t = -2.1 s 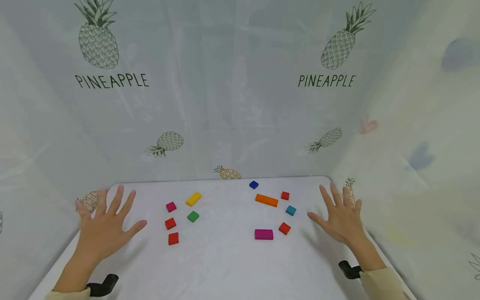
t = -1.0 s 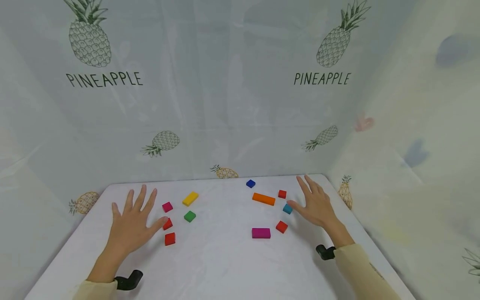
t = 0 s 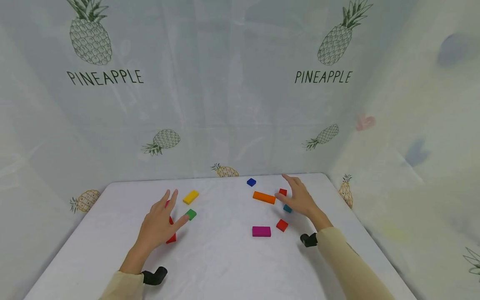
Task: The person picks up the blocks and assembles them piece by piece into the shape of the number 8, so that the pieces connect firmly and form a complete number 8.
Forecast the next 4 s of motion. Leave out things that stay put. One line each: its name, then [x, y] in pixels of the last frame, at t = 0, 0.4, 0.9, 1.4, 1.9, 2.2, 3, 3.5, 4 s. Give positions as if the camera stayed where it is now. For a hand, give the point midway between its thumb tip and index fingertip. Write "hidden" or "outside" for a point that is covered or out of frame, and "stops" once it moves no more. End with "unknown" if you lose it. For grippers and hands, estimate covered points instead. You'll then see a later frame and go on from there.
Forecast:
left hand: [180, 207] [186, 208] [189, 211] [189, 214] [190, 215] stops
right hand: [282, 187] [276, 189] [271, 193] [268, 198] [267, 200] [268, 200] [268, 200] [267, 201] [264, 202]

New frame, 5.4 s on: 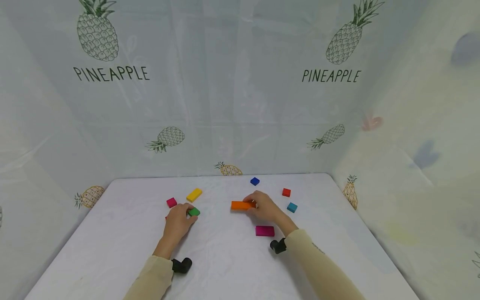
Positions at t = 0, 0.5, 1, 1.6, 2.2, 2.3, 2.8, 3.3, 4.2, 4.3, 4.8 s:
long orange block: [242, 206] [235, 210] [231, 215] stops
green square block: [194, 212] [194, 212] [194, 212] [194, 213] [194, 213] [194, 212] [194, 212] [193, 212] [202, 209] [204, 209] [210, 209]
left hand: [193, 217] [194, 216] [193, 216] [193, 217] [194, 217] [193, 217] [194, 216] [193, 215] [204, 212] [206, 212] [211, 212]
right hand: [246, 208] [238, 213] [234, 217] stops

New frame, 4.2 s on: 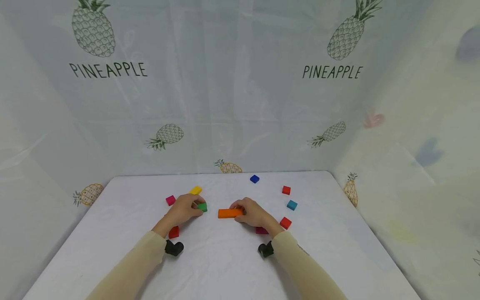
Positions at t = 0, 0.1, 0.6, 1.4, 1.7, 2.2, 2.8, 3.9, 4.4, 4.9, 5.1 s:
green square block: [202, 208] [203, 207] [209, 207] [214, 207] stops
left hand: [203, 210] [205, 210] [211, 210] [215, 211] [215, 210] [216, 211] [215, 211] [215, 211] [206, 207] [184, 208] [178, 212]

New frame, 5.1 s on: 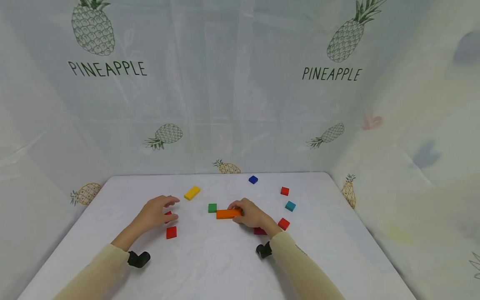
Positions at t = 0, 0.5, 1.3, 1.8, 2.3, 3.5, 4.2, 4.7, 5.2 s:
red square block: [168, 215] [168, 215] [168, 216] [169, 215] [176, 215] [196, 219] [207, 221] [211, 223] [211, 222]
left hand: [176, 212] [169, 219] [167, 221] [168, 220] [175, 220] [196, 224] [208, 226] [211, 226] [212, 227]

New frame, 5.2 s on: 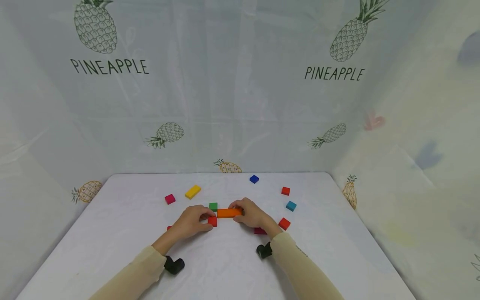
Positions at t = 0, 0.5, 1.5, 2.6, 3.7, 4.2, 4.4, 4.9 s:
right hand: [231, 217] [231, 217] [231, 217] [232, 217] [268, 197] [285, 190] stops

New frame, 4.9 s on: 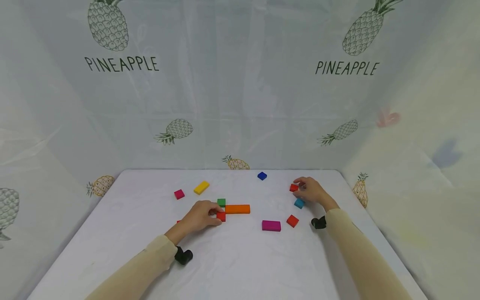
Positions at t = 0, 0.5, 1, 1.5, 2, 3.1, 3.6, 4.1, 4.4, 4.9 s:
red square block: [294, 187] [294, 187] [293, 188] [285, 189] [271, 192] [255, 199] stops
right hand: [297, 190] [296, 191] [295, 191] [286, 192] [271, 195] [254, 203] stops

